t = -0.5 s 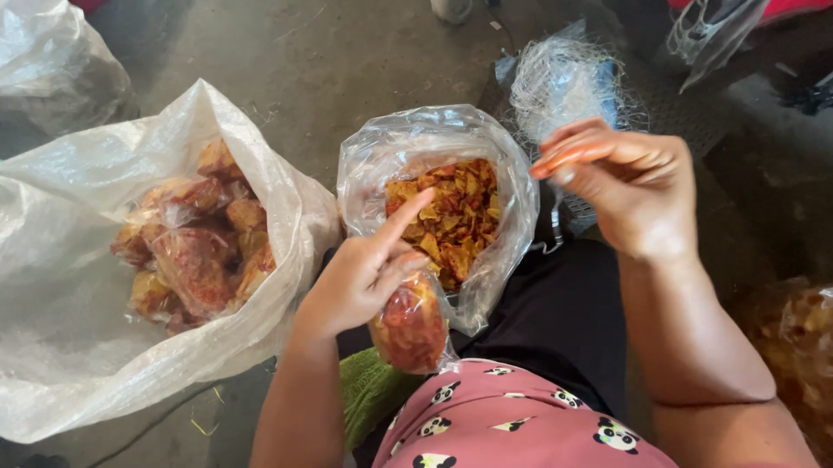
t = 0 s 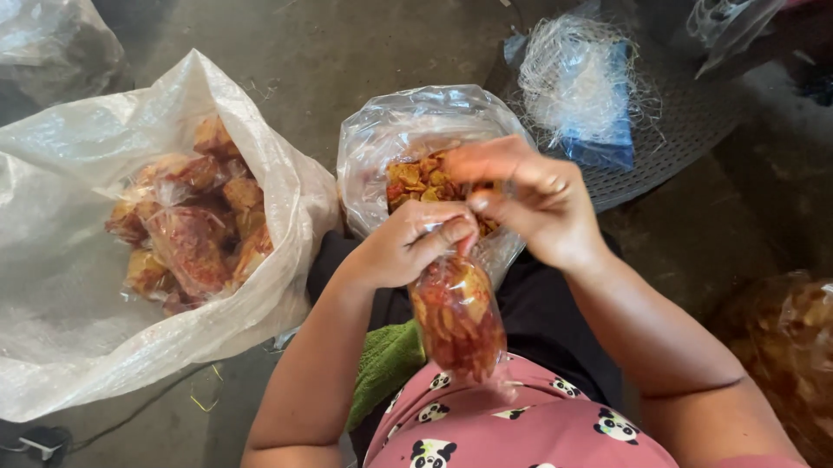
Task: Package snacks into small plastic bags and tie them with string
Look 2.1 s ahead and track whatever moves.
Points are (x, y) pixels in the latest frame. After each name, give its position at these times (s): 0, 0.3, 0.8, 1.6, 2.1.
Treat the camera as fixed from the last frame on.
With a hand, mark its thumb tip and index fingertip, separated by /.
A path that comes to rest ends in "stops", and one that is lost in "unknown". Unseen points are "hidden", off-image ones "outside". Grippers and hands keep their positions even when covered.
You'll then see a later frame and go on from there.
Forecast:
small clear bag of orange chips: (457, 316) (444, 304) (462, 240) (502, 274) (467, 224)
thin clear plastic string: hidden hidden hidden (476, 204) (434, 250)
left hand: (469, 227)/(465, 253) (445, 208)/(449, 240) (387, 166)/(411, 174) (417, 205)/(435, 237) (416, 199)/(421, 224)
right hand: (475, 195)/(464, 172) (473, 257)/(457, 241) (525, 227)/(523, 223) (479, 211)/(499, 211) (439, 271)/(467, 287)

